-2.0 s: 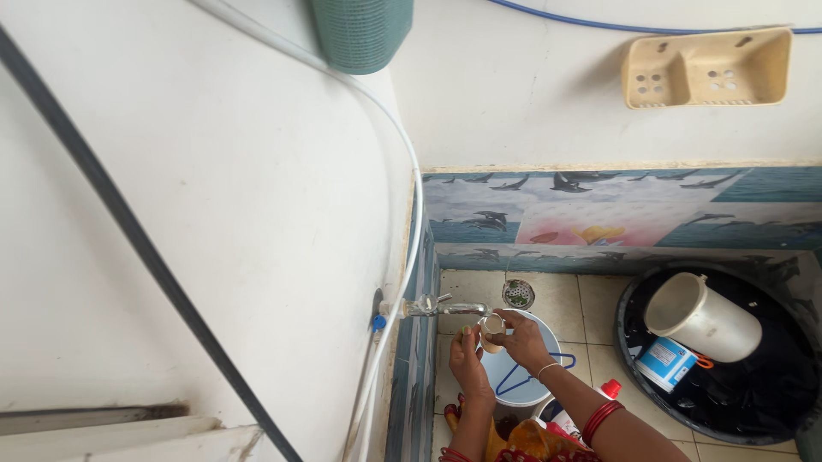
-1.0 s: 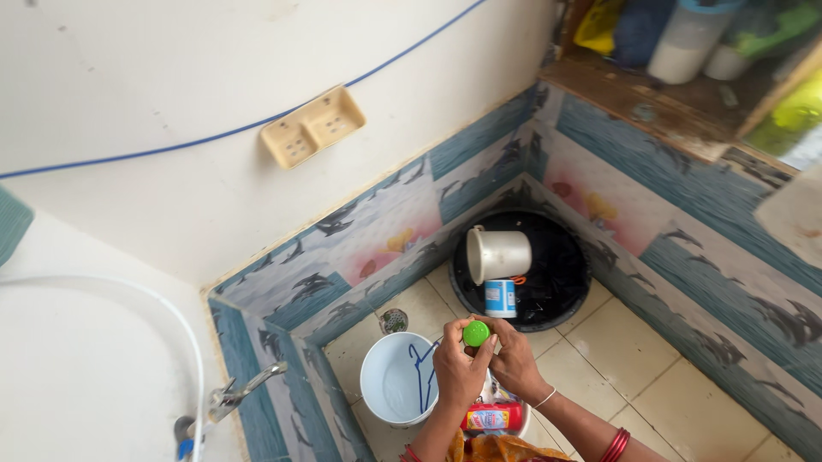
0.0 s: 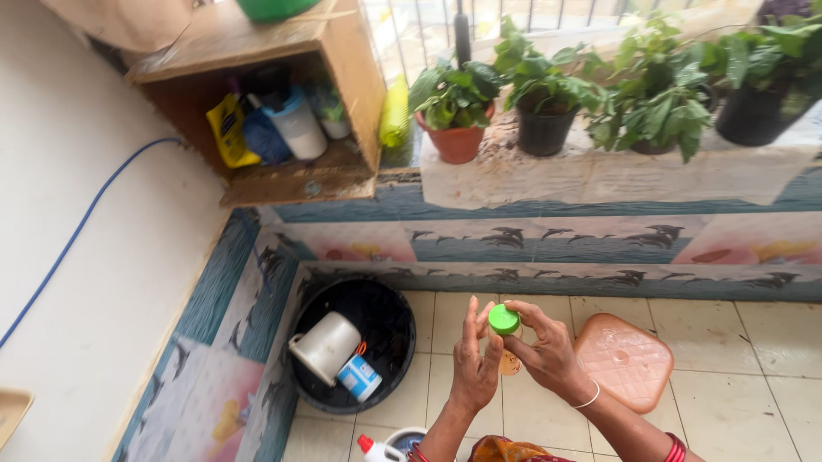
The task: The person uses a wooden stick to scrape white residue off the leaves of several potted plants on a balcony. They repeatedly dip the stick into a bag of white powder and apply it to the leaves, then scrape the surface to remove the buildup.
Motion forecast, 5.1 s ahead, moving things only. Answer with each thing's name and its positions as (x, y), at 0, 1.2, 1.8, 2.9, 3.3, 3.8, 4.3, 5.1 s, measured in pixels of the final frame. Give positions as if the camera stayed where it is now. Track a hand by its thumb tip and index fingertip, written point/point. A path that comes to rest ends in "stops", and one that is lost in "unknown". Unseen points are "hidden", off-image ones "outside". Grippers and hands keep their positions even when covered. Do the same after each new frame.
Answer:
small plastic bottle with tan contents: (507, 349) (635, 260) (728, 234) outside outside outside outside outside
green bottle cap: (503, 320) (656, 235) (759, 211) outside outside outside outside outside
left hand: (501, 342)/(475, 298) (648, 277)/(636, 230) (728, 261)/(736, 212) outside outside outside outside outside
right hand: (500, 338)/(508, 306) (644, 252)/(648, 229) (753, 229)/(766, 197) outside outside outside outside outside

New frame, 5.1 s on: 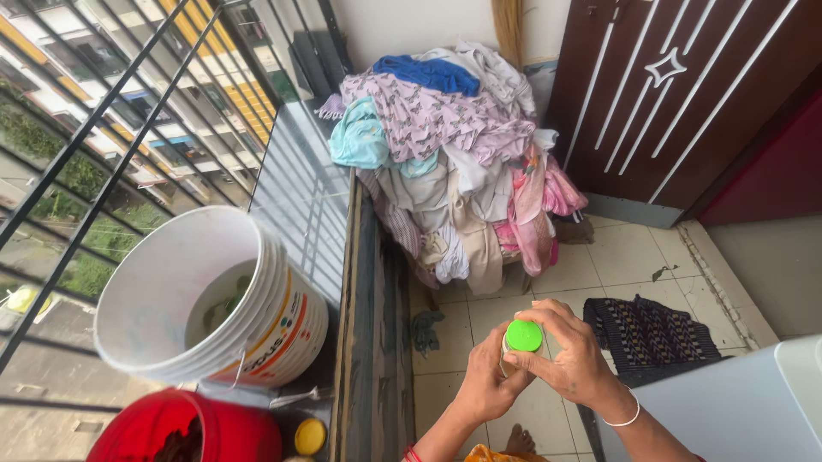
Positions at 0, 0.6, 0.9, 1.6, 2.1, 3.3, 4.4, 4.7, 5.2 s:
small plastic bottle with tan contents: (515, 352) (566, 265) hidden hidden hidden hidden (461, 187) (415, 209) (343, 233)
green bottle cap: (523, 335) (589, 220) (588, 163) (563, 140) (563, 136) (546, 141) (453, 137) (404, 164) (320, 201)
left hand: (529, 369)/(521, 325) (583, 289)/(576, 263) (580, 248)/(576, 218) (562, 219)/(559, 202) (565, 215)/(562, 203) (552, 212)/(553, 198) (474, 202)/(445, 176) (426, 215)/(398, 201) (352, 233)/(322, 234)
right hand: (509, 359)/(521, 318) (553, 254)/(588, 246) (546, 204)/(584, 203) (543, 175)/(565, 182) (544, 170)/(568, 180) (531, 173)/(548, 181) (458, 181)/(454, 162) (415, 202)/(401, 185) (337, 230)/(325, 219)

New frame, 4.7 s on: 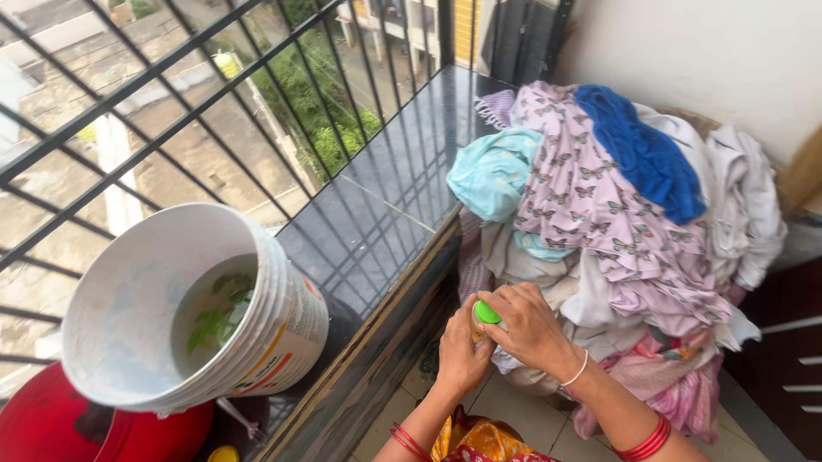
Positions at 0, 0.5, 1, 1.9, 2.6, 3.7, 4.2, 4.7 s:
small plastic bottle with tan contents: (480, 327) (394, 289) (376, 262) (363, 250) (363, 250) (363, 250) hidden hidden
green bottle cap: (487, 312) (378, 266) (356, 239) (334, 245) (334, 245) hidden hidden hidden
small metal spoon: (239, 417) (239, 417) (239, 417) (239, 417) (239, 417) (248, 395) outside outside
left hand: (491, 333)/(473, 293) (403, 293)/(376, 272) (386, 266)/(361, 247) (399, 302)/(357, 282) (343, 411)/(297, 413) outside outside outside
right hand: (484, 326)/(482, 294) (390, 282)/(386, 262) (377, 259)/(369, 240) (399, 285)/(409, 234) (369, 398)/(345, 360) (297, 384)/(286, 365) outside outside

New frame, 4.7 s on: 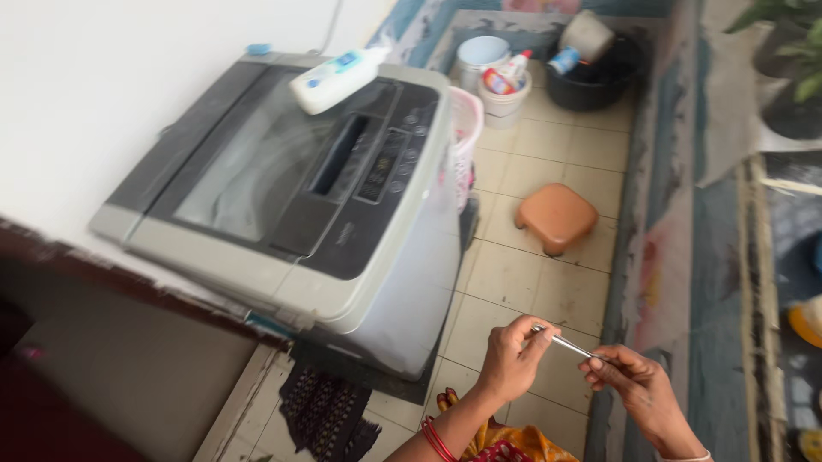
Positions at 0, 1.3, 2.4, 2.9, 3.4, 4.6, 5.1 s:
small metal spoon: (570, 345) (495, 310) (563, 287) (587, 268) (664, 263) outside outside
left hand: (550, 332)/(553, 333) (465, 324)/(469, 325) (527, 293)/(535, 296) (543, 270)/(550, 276) (612, 254)/(618, 269) (771, 223)/(773, 224) outside
right hand: (599, 365)/(589, 361) (538, 298)/(538, 293) (601, 274)/(594, 273) (629, 258)/(621, 258) (719, 267)/(707, 262) outside outside

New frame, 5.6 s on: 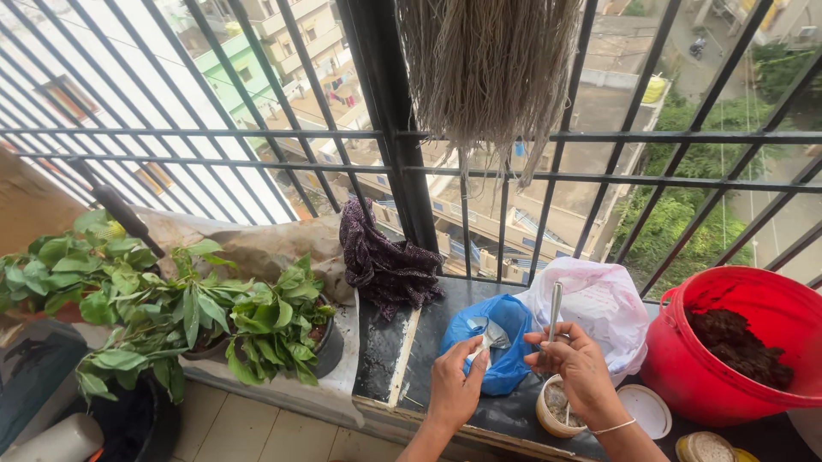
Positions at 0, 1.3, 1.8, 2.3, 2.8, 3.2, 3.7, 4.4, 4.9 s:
small metal spoon: (555, 316) (513, 291) (478, 312) (464, 333) (471, 310) (481, 319) (482, 329) (487, 311) (480, 321)
blue plastic bag of white powder: (489, 341) (489, 341) (466, 342) (465, 342) (456, 335) (471, 342) (476, 345) (469, 340) (469, 346)
left hand: (486, 353)/(481, 339) (428, 333)/(419, 304) (462, 347)/(454, 318) (453, 361)/(430, 314) (454, 369)/(424, 306) (475, 358)/(465, 326) (471, 350)/(471, 332) (453, 327)/(450, 328) (464, 347)/(461, 331)
right hand: (546, 343)/(547, 331) (512, 319)/(512, 313) (471, 322)/(476, 315) (474, 343)/(479, 338) (464, 326)/(471, 332) (480, 330)/(486, 334) (489, 344)/(487, 330) (483, 333)/(482, 320) (483, 346)/(481, 331)

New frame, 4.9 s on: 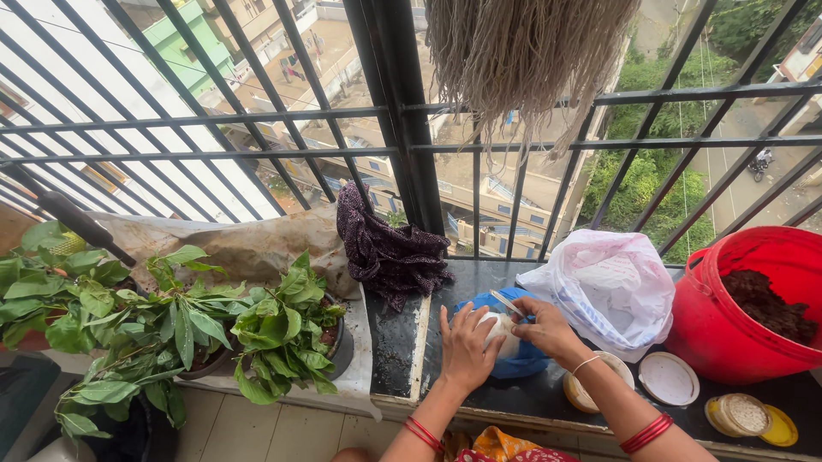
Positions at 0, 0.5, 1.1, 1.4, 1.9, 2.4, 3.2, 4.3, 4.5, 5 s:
small metal spoon: (509, 305) (513, 305) (507, 319) (522, 326) (478, 371) (415, 426) (446, 373) (457, 400) hidden hidden
left hand: (500, 336)/(494, 320) (495, 326)/(492, 321) (503, 340)/(500, 331) (509, 347)/(507, 331) (473, 371)/(470, 360) (413, 411)/(419, 402) (412, 427)/(407, 406) outside outside outside
right hand: (515, 331)/(511, 316) (515, 331)/(514, 324) (514, 342)/(511, 330) (527, 348)/(527, 341) (499, 374)/(482, 368) (445, 422)/(440, 416) (461, 392)/(460, 374) outside outside outside

